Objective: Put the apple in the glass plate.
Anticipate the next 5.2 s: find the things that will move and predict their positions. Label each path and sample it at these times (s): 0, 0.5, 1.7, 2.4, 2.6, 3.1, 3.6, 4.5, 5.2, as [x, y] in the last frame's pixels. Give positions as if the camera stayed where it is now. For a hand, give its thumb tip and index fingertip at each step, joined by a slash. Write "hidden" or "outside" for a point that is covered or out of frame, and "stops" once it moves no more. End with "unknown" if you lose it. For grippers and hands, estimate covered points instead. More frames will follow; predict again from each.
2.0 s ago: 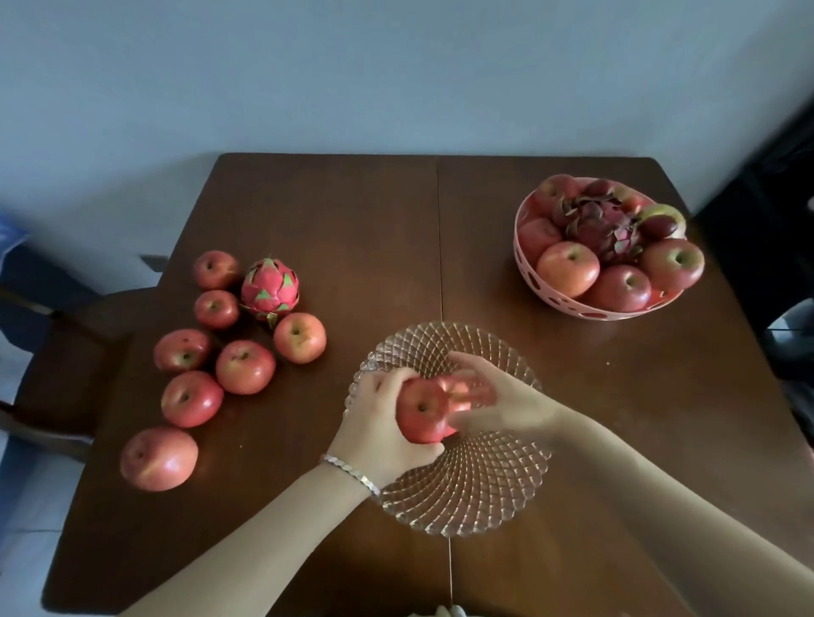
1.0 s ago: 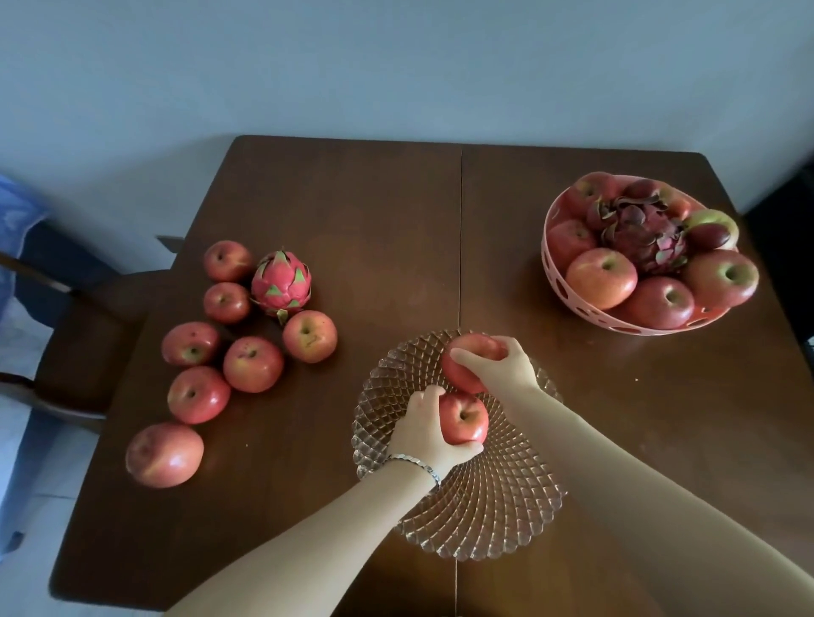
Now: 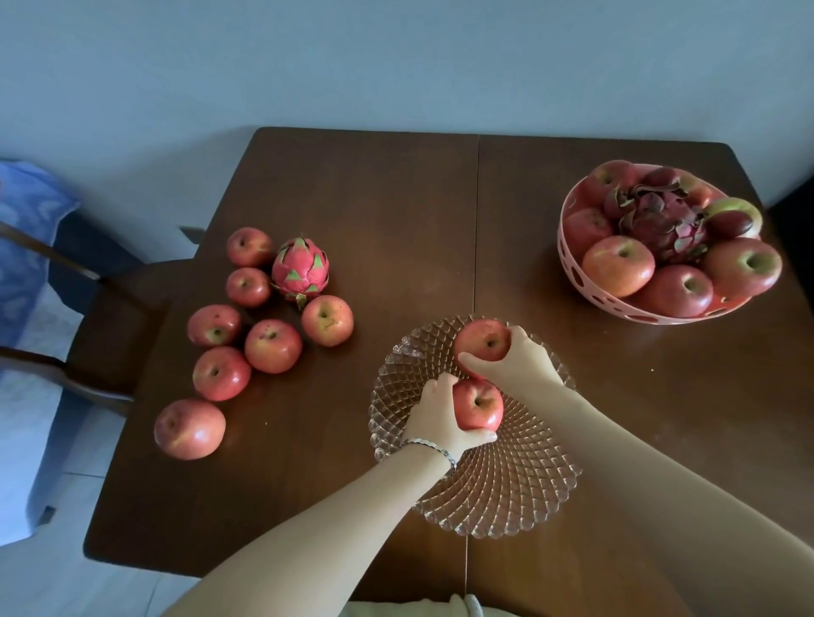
red apple: [482, 345] [476, 351] [492, 358] [492, 358] [492, 358] [481, 361] [470, 353] [483, 353] [500, 358]
red-yellow apple: [328, 321] [328, 321] [325, 310] [528, 410] [527, 405] [539, 414] stops
red apple: [273, 346] [273, 346] [280, 343] [426, 418] [428, 422] [422, 428] [423, 427] [424, 426] [439, 369]
left hand: [497, 435]/[460, 382] [494, 437]/[457, 396] [303, 360]/[284, 310] [437, 448]/[444, 378] [438, 452]/[443, 385] [432, 457]/[437, 391] [430, 456]/[435, 390] [433, 456]/[438, 388] [422, 387]/[451, 330]
right hand: [460, 355]/[502, 329] [458, 377]/[486, 326] [303, 330]/[334, 286] [518, 442]/[520, 366] [517, 436]/[534, 356] [474, 386]/[455, 342] [464, 322]/[497, 333] [458, 354]/[494, 319] [462, 472]/[469, 406]

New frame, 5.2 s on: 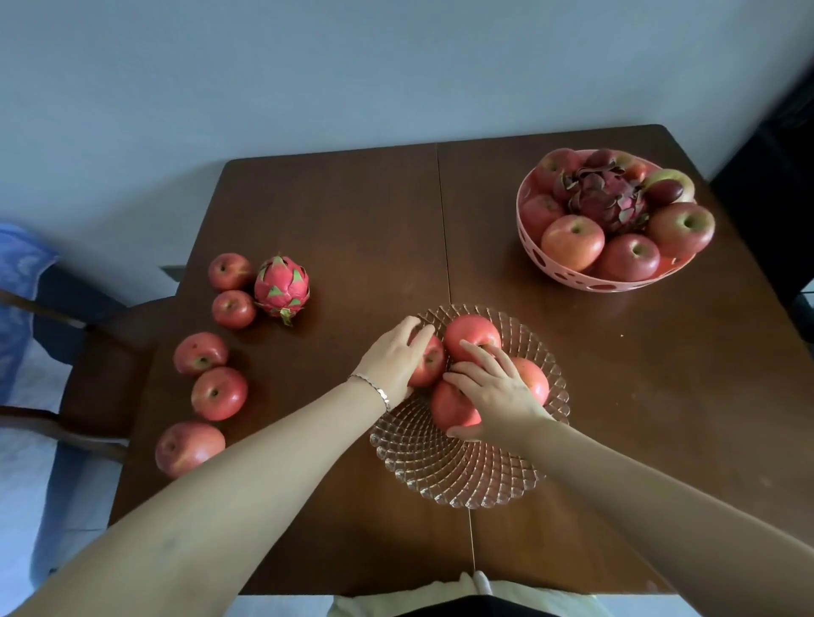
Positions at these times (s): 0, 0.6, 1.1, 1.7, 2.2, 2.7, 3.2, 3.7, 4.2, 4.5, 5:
large red apple: [189, 449] [189, 449] [200, 442] [207, 461] [288, 410] [323, 427] [454, 449] [427, 456] [422, 457] [417, 460] [405, 459]
red apple: [219, 393] [219, 393] [219, 393] [238, 399] [398, 397] [400, 404] [402, 407] [402, 398] stops
left hand: [408, 379]/[429, 322] [408, 375]/[415, 311] [221, 448]/[178, 419] [222, 474]/[199, 431] [306, 434]/[284, 374] [350, 455]/[321, 383] [409, 431]/[403, 375] [397, 426]/[402, 375] [397, 413]/[403, 373] [366, 404]/[367, 359] [238, 372]/[214, 346]
right hand: [456, 453]/[455, 391] [450, 436]/[443, 374] [282, 429]/[273, 392] [224, 428]/[213, 377] [374, 426]/[400, 371] [383, 433]/[400, 357] [425, 482]/[460, 406] [410, 470]/[453, 423] [403, 463]/[452, 429] [396, 451]/[446, 418] [355, 397]/[347, 391]

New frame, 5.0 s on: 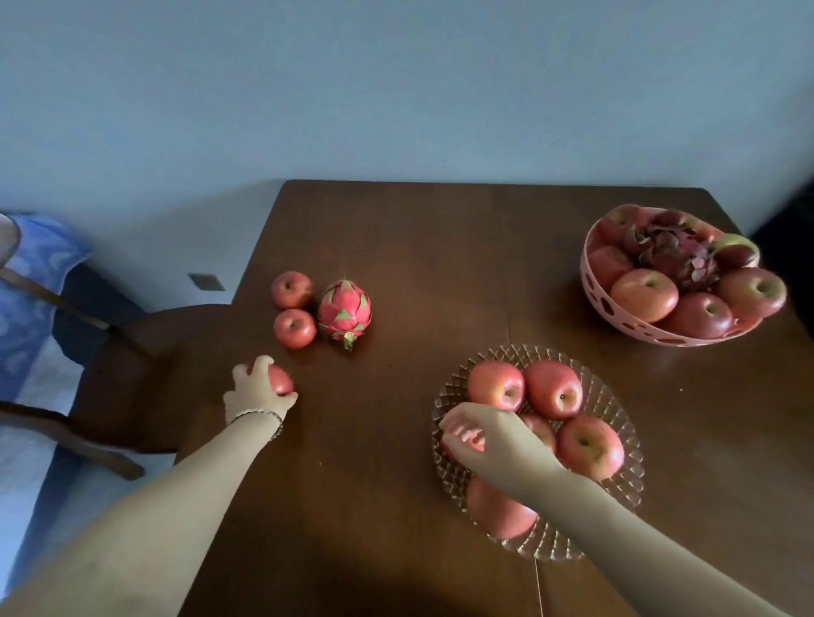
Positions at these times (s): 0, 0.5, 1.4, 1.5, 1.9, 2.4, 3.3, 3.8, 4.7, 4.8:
red apple: [271, 383] [493, 471] [563, 497] [563, 497] [564, 493] [571, 504] stops
small red apple: [295, 328] [295, 328] [295, 328] [295, 328] [295, 328] [295, 328] [258, 333] [322, 336] [522, 439] [521, 438]
small dark red apple: [291, 290] [291, 290] [291, 290] [291, 290] [291, 290] [291, 290] [288, 299] [353, 292] [531, 384] [531, 381]
left hand: [300, 394]/[275, 365] [523, 458]/[496, 427] [531, 516]/[526, 469] [530, 517]/[526, 467] [531, 515]/[526, 462] [346, 389]/[344, 364] [272, 348]/[262, 310] [337, 355]/[328, 304] [538, 464]/[524, 405] [539, 459]/[521, 398]
right hand: [445, 435]/[435, 427] [475, 529]/[463, 423] [558, 522]/[575, 465] [555, 519]/[575, 467] [555, 510]/[566, 471] [414, 366]/[408, 363] [292, 316]/[274, 280] [328, 321]/[342, 266] [529, 416]/[517, 343] [543, 413]/[519, 337]

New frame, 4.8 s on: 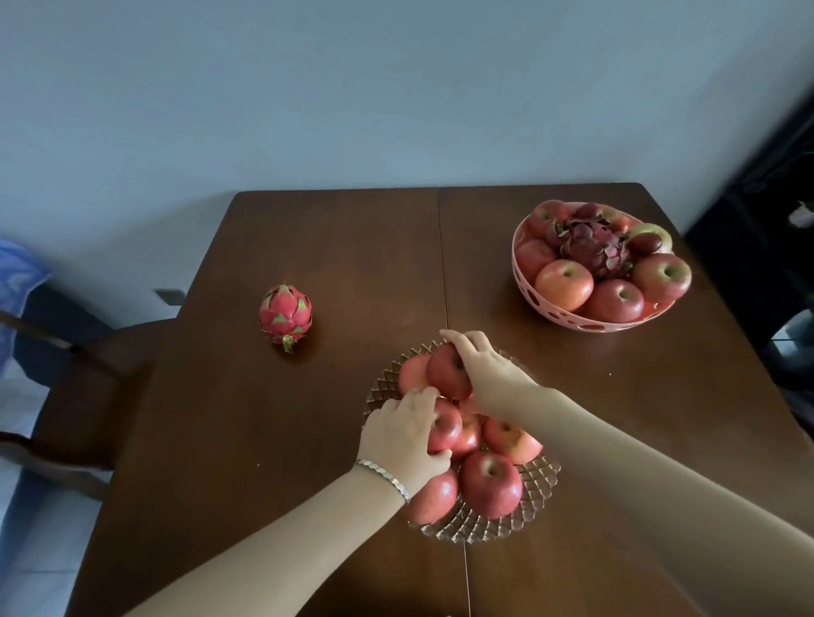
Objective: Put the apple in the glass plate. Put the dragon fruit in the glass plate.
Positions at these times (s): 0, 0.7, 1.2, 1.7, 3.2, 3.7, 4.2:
bright pink dragon fruit: [286, 315] [286, 315] [286, 315] [289, 313] [494, 427] stops
left hand: [451, 443]/[438, 387] [454, 458]/[430, 393] [347, 337]/[303, 291] [308, 307]/[269, 303] [449, 451]/[453, 415] [444, 406]/[416, 346] [427, 389]/[393, 394]
right hand: [462, 400]/[438, 329] [462, 418]/[441, 331] [451, 356]/[418, 309] [434, 330]/[414, 311] [464, 408]/[511, 401] [542, 379]/[551, 379] [522, 406]/[541, 414]

